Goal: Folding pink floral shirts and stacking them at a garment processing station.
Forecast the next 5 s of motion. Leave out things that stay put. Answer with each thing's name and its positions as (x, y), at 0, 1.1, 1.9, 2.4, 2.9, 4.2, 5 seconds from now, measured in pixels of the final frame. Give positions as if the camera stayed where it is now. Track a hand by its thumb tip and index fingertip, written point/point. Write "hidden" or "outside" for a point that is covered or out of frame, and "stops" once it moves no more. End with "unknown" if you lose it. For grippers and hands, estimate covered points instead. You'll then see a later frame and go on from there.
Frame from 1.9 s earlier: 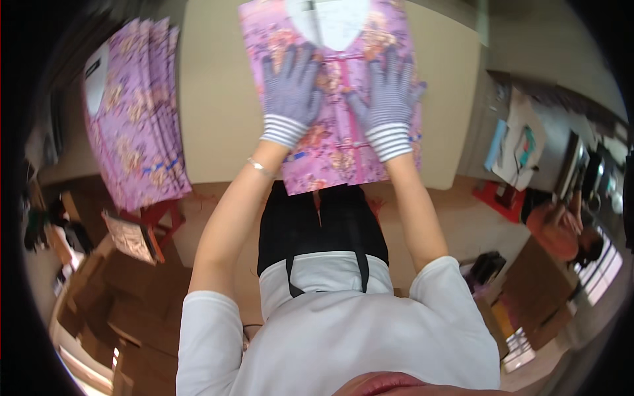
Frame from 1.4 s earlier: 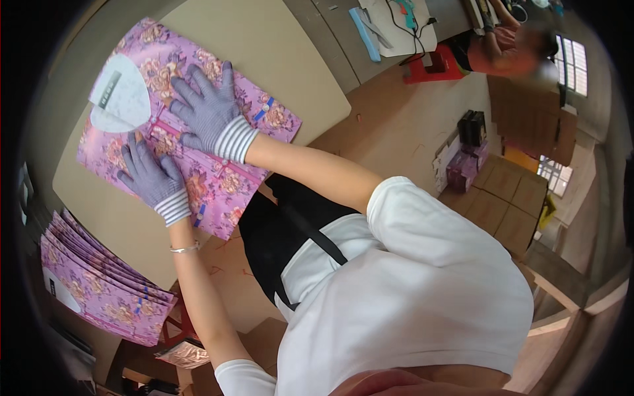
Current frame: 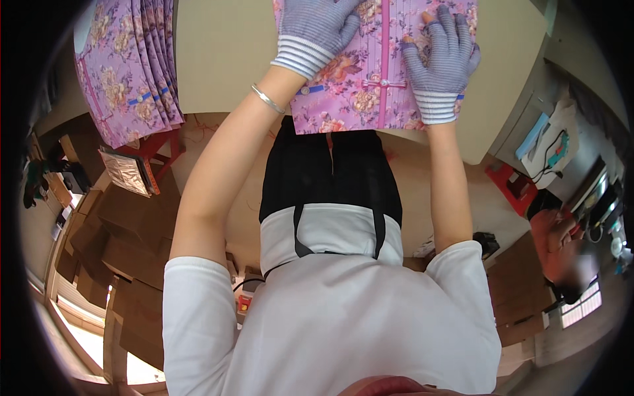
pink floral paper shirt: (376, 45) (375, 50) (376, 21) (384, 21) (382, 33) (127, 61) (108, 48)
pink floral paper shirt: (238, 54) (238, 54) (238, 54) (238, 54) (238, 54) (238, 54) (400, 19)
left hand: (352, 16)/outside (354, 19)/outside (349, 31)/(359, 13) (343, 30)/(357, 13) (341, 29)/(360, 13) (93, 127)/(83, 120) (262, 59)/(253, 24)
right hand: (409, 47)/(430, 20) (385, 65)/(401, 31) (402, 107)/(387, 76) unknown

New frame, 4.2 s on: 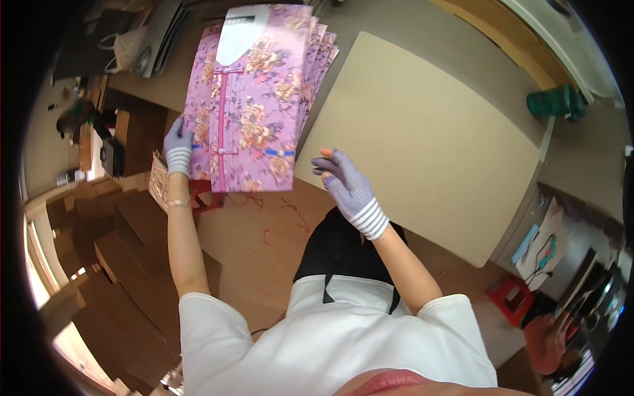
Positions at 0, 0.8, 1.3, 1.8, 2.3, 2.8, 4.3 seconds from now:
pink floral paper shirt: (246, 104) (253, 84) stops
pink floral paper shirt: (426, 144) (458, 166) (455, 173) (444, 165) (441, 165) (441, 164) (437, 161)
left hand: (189, 131)/(181, 118) (351, 164)/(355, 138) (320, 134)/(320, 112) (416, 163)/(421, 144) (413, 147)/(412, 121) (409, 143)/(405, 116) (432, 134)/(439, 113)
right hand: (333, 179)/(332, 154) (515, 250)/(524, 244) (517, 236)/(530, 220) (439, 172)/(449, 156) (458, 172)/(469, 156) (466, 174)/(475, 158) (448, 153)/(460, 137)

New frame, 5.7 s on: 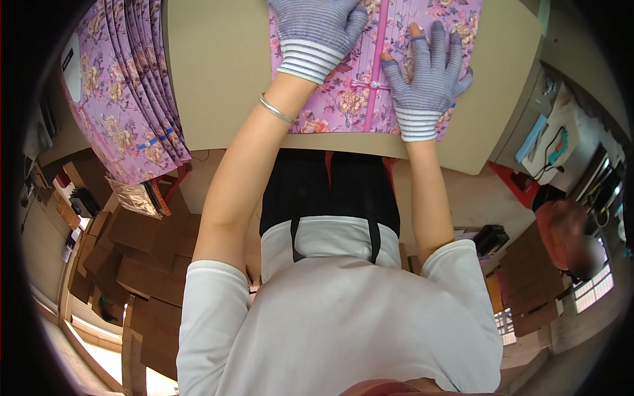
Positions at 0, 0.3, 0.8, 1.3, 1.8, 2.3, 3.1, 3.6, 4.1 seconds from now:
pink floral paper shirt: (374, 45) (377, 43) (376, 28) (377, 30) (382, 47) (383, 46) (385, 40) (388, 45) (389, 50)
left hand: (360, 11)/outside (364, 12)/outside (359, 17)/outside (354, 16)/outside (350, 31)/(362, 15) (352, 42)/(367, 29) outside (355, 96)/(382, 49) (272, 148)/(269, 125)
right hand: (380, 57)/(412, 28) (380, 60)/(410, 37) (393, 114)/(395, 77) unknown

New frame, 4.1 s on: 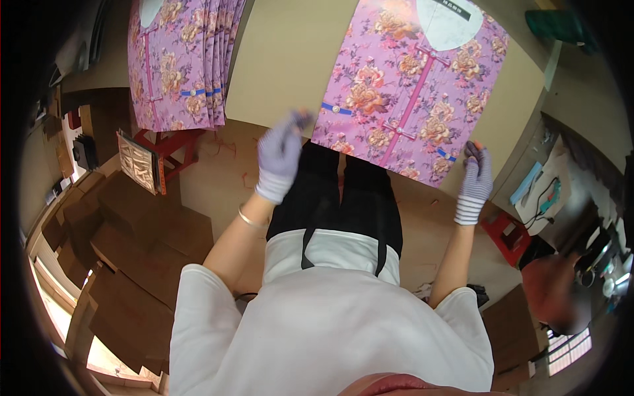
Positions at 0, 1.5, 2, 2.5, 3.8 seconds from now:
pink floral paper shirt: (416, 84) (417, 77) (414, 73) (416, 72) (437, 60)
left hand: (301, 137)/(304, 117) (304, 104)/(314, 94) (342, 97)/(351, 107) (344, 98)/(343, 109) outside
right hand: (467, 160)/(473, 141) (407, 117)/(418, 121) (411, 121)/(422, 126) (408, 114)/(420, 118) (408, 125)/(422, 113)

